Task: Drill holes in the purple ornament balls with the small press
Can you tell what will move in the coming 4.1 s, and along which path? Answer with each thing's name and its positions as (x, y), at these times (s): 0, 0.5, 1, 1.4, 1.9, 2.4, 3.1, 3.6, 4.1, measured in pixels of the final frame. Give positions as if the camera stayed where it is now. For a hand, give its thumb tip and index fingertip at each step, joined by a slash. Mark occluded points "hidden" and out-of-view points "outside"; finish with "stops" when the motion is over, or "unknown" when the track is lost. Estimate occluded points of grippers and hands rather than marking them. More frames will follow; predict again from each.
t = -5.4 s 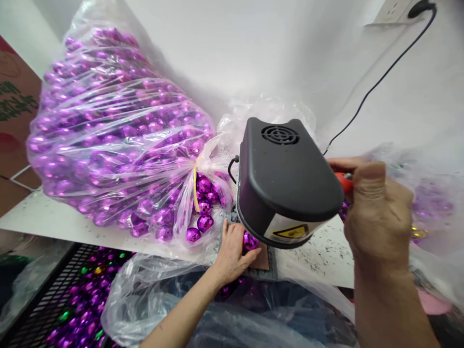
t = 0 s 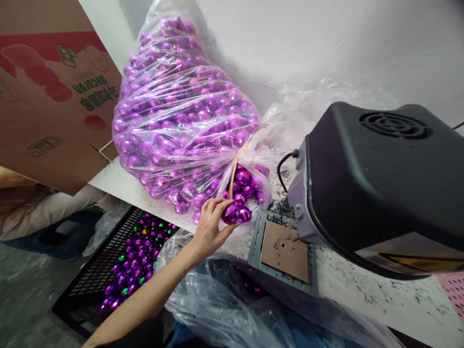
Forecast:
purple ornament ball: (231, 213) (255, 244) (266, 282) (271, 272) (263, 241) (267, 238) (289, 247) stops
left hand: (235, 222)/(234, 203) (246, 235)/(259, 238) (267, 302)/(272, 270) (280, 284)/(274, 252) (261, 236)/(266, 230) (275, 242)/(269, 226) (295, 255)/(295, 239) (298, 254)/(294, 238) (298, 255)/(299, 240)

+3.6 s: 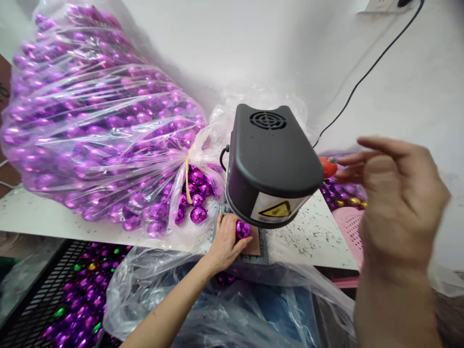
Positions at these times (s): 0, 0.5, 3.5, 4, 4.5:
purple ornament ball: (243, 229) (242, 230) (227, 269) hidden hidden
left hand: (250, 235)/(246, 223) (250, 236)/(250, 223) (238, 281)/(235, 253) (224, 278)/(223, 269) (203, 216)/(203, 208)
right hand: (376, 162)/(353, 149) (305, 155)/(307, 171) (284, 258)/(285, 254) (278, 284)/(281, 279) (276, 317)/(270, 302)

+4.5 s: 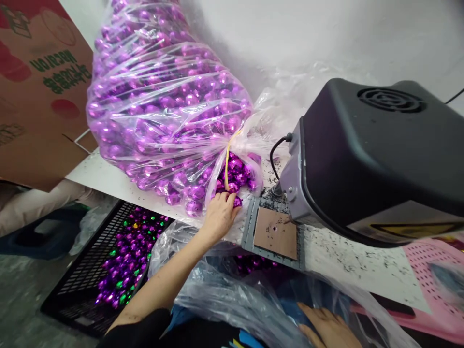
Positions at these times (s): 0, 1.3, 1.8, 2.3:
purple ornament ball: (236, 201) (275, 226) (279, 225) (280, 226)
left hand: (238, 204)/(238, 196) (285, 235)/(280, 216) (285, 234)/(286, 219) (286, 235)/(286, 219)
right hand: (300, 321)/(293, 304) (292, 313)/(284, 291) (300, 305)/(288, 280) outside

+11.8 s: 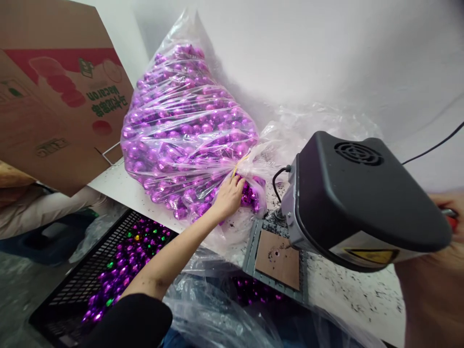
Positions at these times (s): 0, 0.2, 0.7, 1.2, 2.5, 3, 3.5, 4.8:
purple ornament ball: hidden hidden (254, 237) (268, 248) (283, 253) stops
red-handled press lever: hidden (448, 220) (454, 220) (455, 218) outside (446, 318) (401, 327) (444, 314)
left hand: (241, 192)/(250, 185) (241, 193)/(247, 181) (256, 239)/(259, 225) (276, 256)/(269, 237) (289, 263)/(290, 252) (289, 264)/(290, 248) stops

